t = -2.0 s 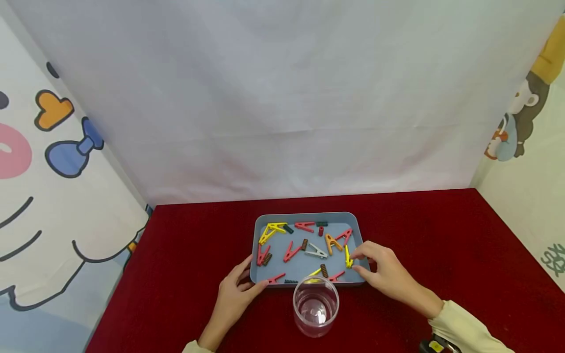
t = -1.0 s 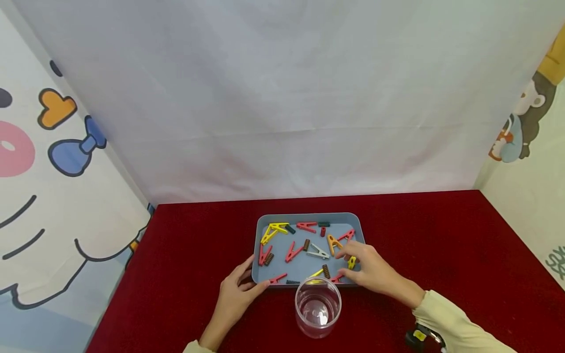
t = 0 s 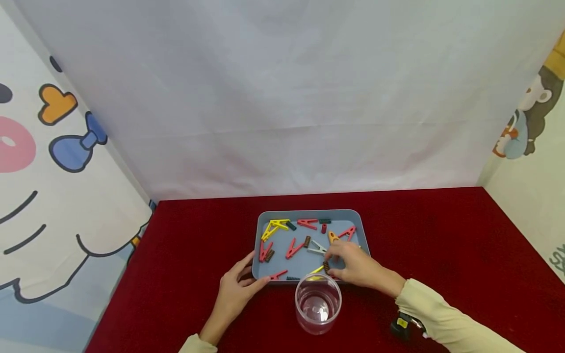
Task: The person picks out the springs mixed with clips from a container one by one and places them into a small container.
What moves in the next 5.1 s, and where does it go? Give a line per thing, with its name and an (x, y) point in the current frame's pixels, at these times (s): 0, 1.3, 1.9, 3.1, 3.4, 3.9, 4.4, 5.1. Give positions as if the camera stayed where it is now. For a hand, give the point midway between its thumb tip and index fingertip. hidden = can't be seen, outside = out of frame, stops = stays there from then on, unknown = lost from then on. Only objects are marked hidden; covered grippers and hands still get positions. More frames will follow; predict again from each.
brown spring: (327, 268) (329, 265) (331, 263) (332, 264) (334, 265) (334, 267) (333, 272) (327, 281)
right hand: (320, 262) (320, 262) (321, 259) (324, 260) (324, 261) (325, 263) (323, 268) (320, 278)

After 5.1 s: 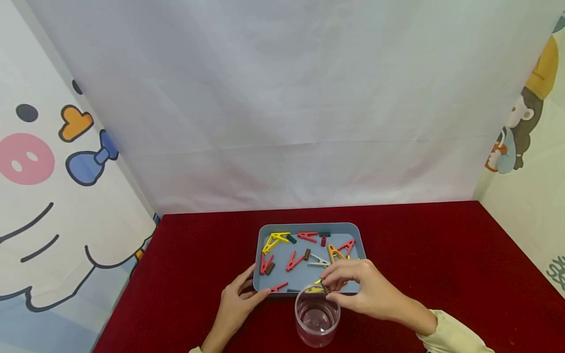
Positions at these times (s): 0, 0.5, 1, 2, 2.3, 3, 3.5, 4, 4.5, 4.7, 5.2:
brown spring: (326, 289) (323, 296) (319, 303) hidden hidden hidden hidden hidden hidden hidden hidden
right hand: (318, 286) (316, 291) (313, 295) (311, 279) (309, 272) (305, 266) (303, 268) (299, 271) (293, 276) (292, 278) (289, 281)

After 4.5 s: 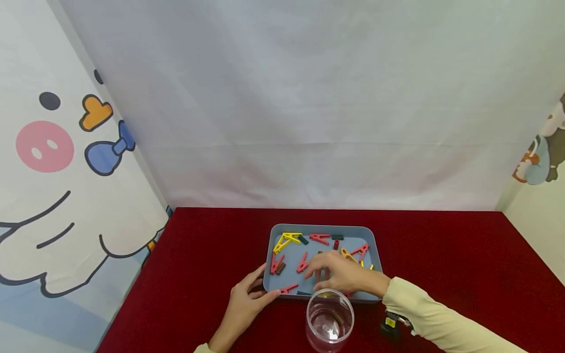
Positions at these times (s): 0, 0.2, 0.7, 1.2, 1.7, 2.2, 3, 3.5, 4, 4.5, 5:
dark green spring: (303, 293) (303, 293) (303, 293) (303, 293) (303, 293) (304, 291) (305, 288) (306, 286) (307, 283) (308, 279) (311, 278)

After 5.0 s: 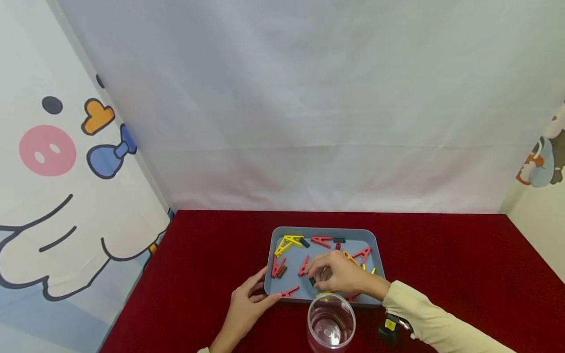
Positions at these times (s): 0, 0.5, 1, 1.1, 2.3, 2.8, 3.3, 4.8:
dark green spring: (313, 281) (317, 280) (319, 280) (320, 280) (326, 281) (328, 286) (330, 290) (333, 309)
right hand: (306, 277) (310, 275) (313, 275) (312, 276) (319, 278) (320, 281) (322, 286) (324, 304)

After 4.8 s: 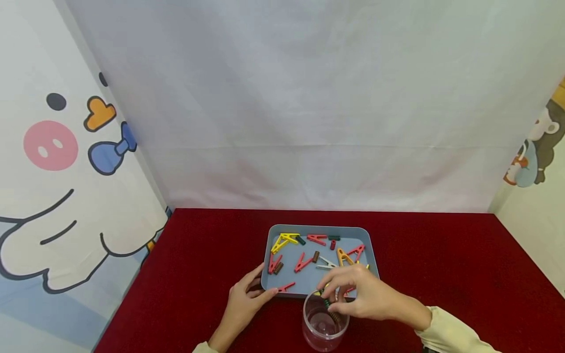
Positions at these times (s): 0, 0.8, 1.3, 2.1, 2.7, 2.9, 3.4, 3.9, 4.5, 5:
right hand: (319, 298) (320, 297) (320, 285) (320, 271) (317, 263) (315, 261) (314, 258) (312, 256) stops

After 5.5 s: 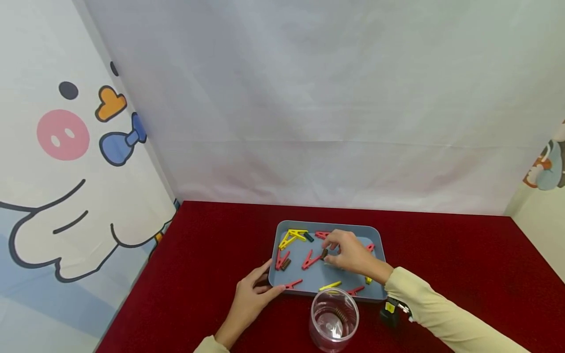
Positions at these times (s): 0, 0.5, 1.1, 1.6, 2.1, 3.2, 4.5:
brown spring: (324, 254) (324, 253) (325, 254) (326, 253) (329, 253) (335, 256) (338, 264)
right hand: (318, 250) (317, 251) (318, 252) (319, 250) (322, 250) (326, 253) (329, 260)

